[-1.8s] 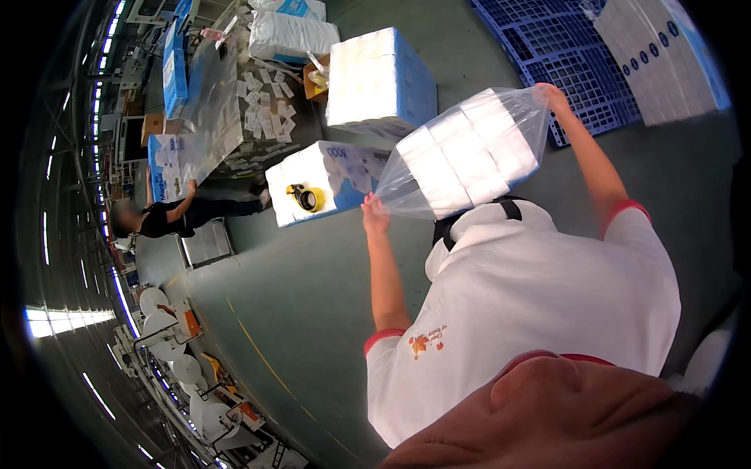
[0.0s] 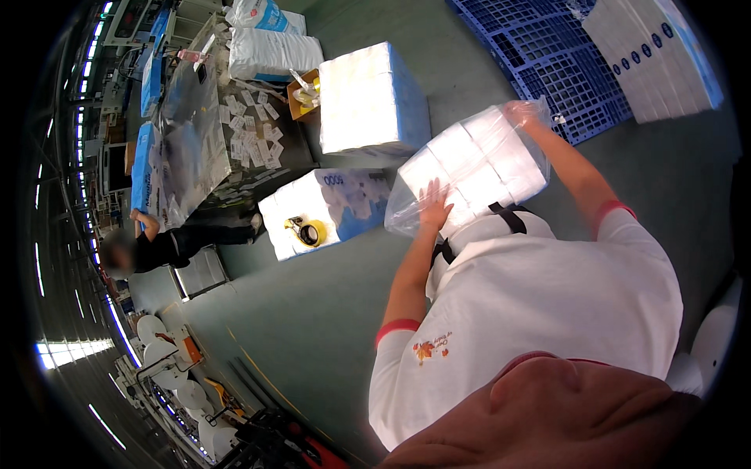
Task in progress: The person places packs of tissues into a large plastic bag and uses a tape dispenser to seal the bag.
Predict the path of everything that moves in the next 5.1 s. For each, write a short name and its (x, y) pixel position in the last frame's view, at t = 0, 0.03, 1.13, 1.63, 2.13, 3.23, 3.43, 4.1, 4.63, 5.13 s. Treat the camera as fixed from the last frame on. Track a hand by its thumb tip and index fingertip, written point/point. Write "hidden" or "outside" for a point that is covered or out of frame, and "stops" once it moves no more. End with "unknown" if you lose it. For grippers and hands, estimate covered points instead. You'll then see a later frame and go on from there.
blue and white plastic bag of tissue packs: (472, 168) (473, 167) (463, 165) (469, 170) (473, 169) (466, 173) (489, 168) stops
yellow tape dispenser: (306, 231) (306, 231) (306, 231) (306, 231) (306, 231) (347, 199) (391, 195) (499, 180) (509, 199) (518, 176)
left hand: (451, 205)/(444, 183) (443, 203)/(432, 184) (477, 209)/(480, 187) (462, 202)/(460, 179) (450, 221)/(459, 196) (356, 212)/(356, 204) (401, 206)/(410, 192) (479, 155)/(488, 150) (462, 143)/(458, 145) (465, 116)/(458, 117)
right hand: (506, 117)/(507, 111) (507, 118)/(507, 112) (468, 133)/(462, 151) (487, 179)/(486, 194) (496, 176)/(494, 192) (411, 192)/(410, 190) (417, 202)/(400, 190) (493, 211)/(491, 189) (506, 221)/(508, 225) (514, 192)/(520, 203)

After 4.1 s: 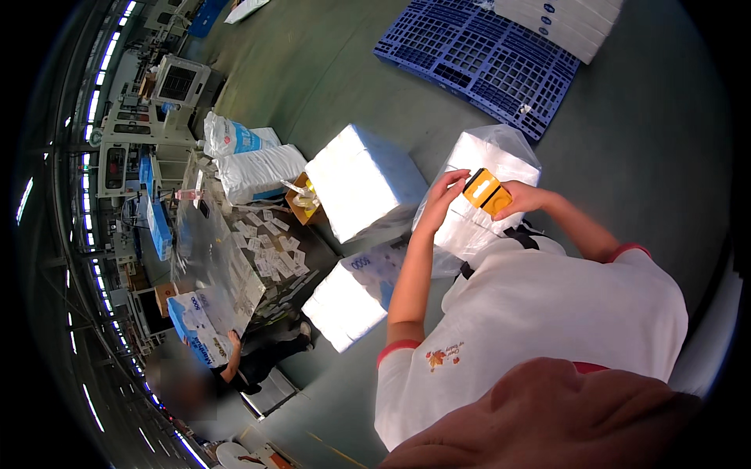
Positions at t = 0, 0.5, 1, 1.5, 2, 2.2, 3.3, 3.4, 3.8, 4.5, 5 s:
yellow tape dispenser: (488, 193) (506, 205) (507, 182) (515, 166) (539, 199) (568, 216) (523, 224) (509, 224) (465, 232) (489, 234) (484, 225)
left hand: (461, 182)/(467, 174) (451, 180)/(448, 183) (444, 155)/(439, 160) (478, 179)/(478, 182) (503, 200)/(493, 184) (503, 200)/(491, 186) (502, 211)/(506, 204) (485, 211)/(490, 206) (445, 216)/(451, 216) (425, 197)/(417, 195) (498, 264)/(501, 248)
right hand: (499, 221)/(489, 204) (516, 223)/(520, 226) (511, 196)/(522, 202) (519, 176)/(522, 185) (542, 209)/(549, 214) (566, 222)/(571, 229) (527, 243)/(537, 239) (515, 244)/(524, 239) (475, 247)/(486, 243) (493, 243)/(505, 250) (488, 229)/(499, 236)

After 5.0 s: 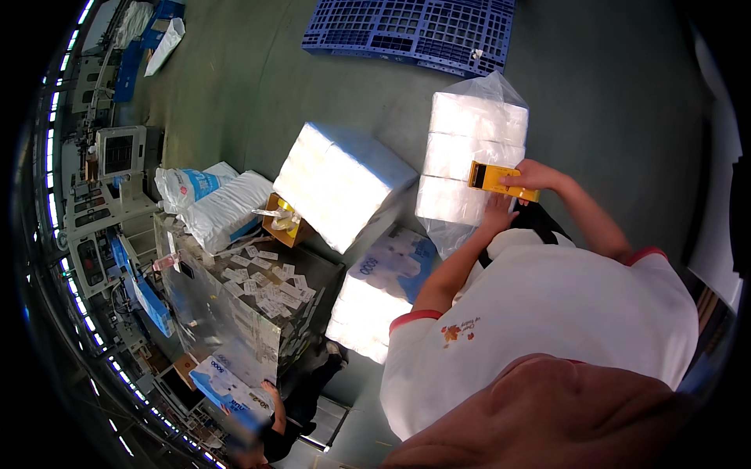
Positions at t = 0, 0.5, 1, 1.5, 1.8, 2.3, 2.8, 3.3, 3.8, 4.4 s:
yellow tape dispenser: (500, 181) (565, 203) (542, 185) (477, 204) (499, 141) (450, 213) (461, 213) (446, 179) (444, 169) (454, 177)
right hand: (504, 183)/(515, 188) (564, 205)/(571, 210) (536, 186)/(547, 192) (492, 218)/(497, 205) (505, 154)/(512, 151) (469, 213)/(464, 202) (481, 204)/(475, 191) (453, 182)/(455, 158) (444, 171)/(452, 154) (462, 174)/(458, 158)

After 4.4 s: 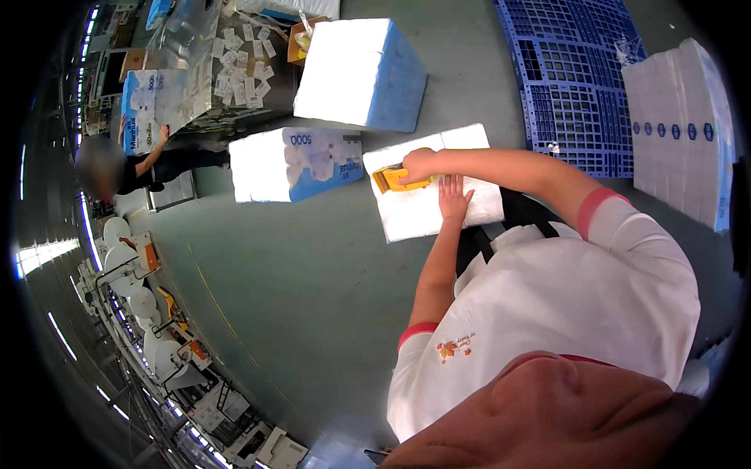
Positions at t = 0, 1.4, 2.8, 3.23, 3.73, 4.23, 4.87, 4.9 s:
yellow tape dispenser: (399, 178) (470, 191) (540, 174) (508, 175) (512, 191) (438, 219) stops
left hand: (475, 189)/(459, 171) (441, 183)/(447, 181) (386, 191)/(365, 194) (487, 198)/(474, 176) (483, 180)/(482, 167) (374, 216)/(375, 216) (396, 203)/(376, 202) (397, 203)/(376, 203)
right hand: (403, 184)/(420, 173) (485, 205)/(499, 191) (538, 178)/(556, 180) (505, 181)/(519, 176) (524, 206)/(535, 196) (438, 225)/(462, 220) (433, 220)/(459, 211) (437, 221)/(461, 213)

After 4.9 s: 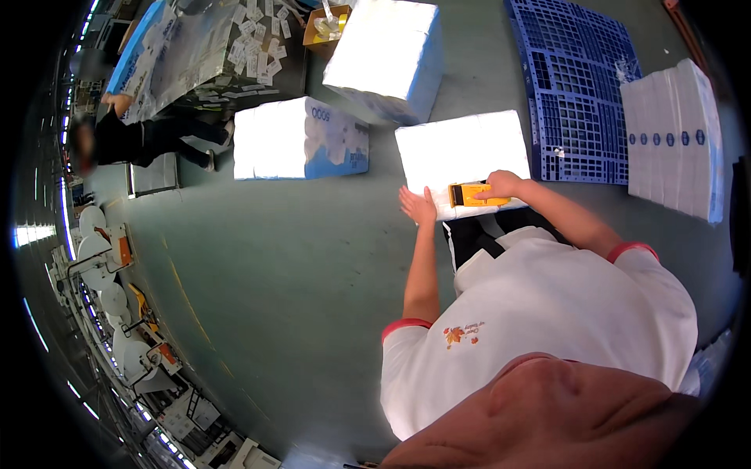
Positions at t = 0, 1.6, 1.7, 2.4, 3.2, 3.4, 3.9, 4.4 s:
blue and white plastic bag of tissue packs: (462, 165) (466, 164) (468, 166) (467, 163) (464, 167) (466, 171) (519, 167) (538, 121)
yellow tape dispenser: (476, 195) (522, 145) (487, 162) (487, 186) (485, 86) (482, 100) (569, 157) (575, 198)
left hand: (424, 187)/(399, 187) (484, 199)/(463, 173) (459, 200)/(439, 182) (425, 211)/(410, 199) (421, 212)/(401, 212) (419, 210)/(403, 213) (469, 158)/(448, 146) (529, 135)/(521, 107)
right hand: (479, 199)/(499, 193) (525, 168)/(535, 161) (495, 186)/(503, 177) (495, 208)/(499, 203) (490, 109)/(495, 103) (492, 121)/(494, 114) (567, 171)/(574, 175) (570, 199)/(567, 205)

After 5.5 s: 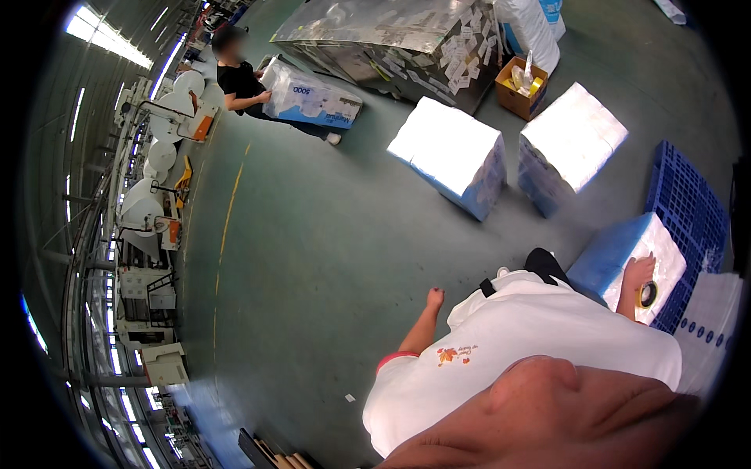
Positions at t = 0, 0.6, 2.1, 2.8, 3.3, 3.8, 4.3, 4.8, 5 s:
blue and white plastic bag of tissue packs: (452, 155) (449, 157) (540, 277) (553, 256) stops
open plastic bag of tissue packs: (311, 100) (311, 100) (311, 100) (311, 100) (311, 100) (311, 100) (312, 132) (316, 133) (320, 129)
left hand: (445, 282)/(439, 281) (432, 178)/(431, 189) (532, 256)/(544, 247) (362, 220)/(356, 217) (319, 174)/(316, 180) (274, 152)/(258, 161) (284, 160)/(276, 160) (295, 172)/(293, 173) (302, 163)/(298, 162)
right hand: (640, 261)/(654, 255) (485, 130)/(499, 125) (487, 248)/(486, 242) (517, 285)/(512, 282) (456, 228)/(456, 231) (431, 165)/(432, 170) (405, 190)/(405, 195) (376, 202)/(376, 205) (382, 209)/(381, 212)

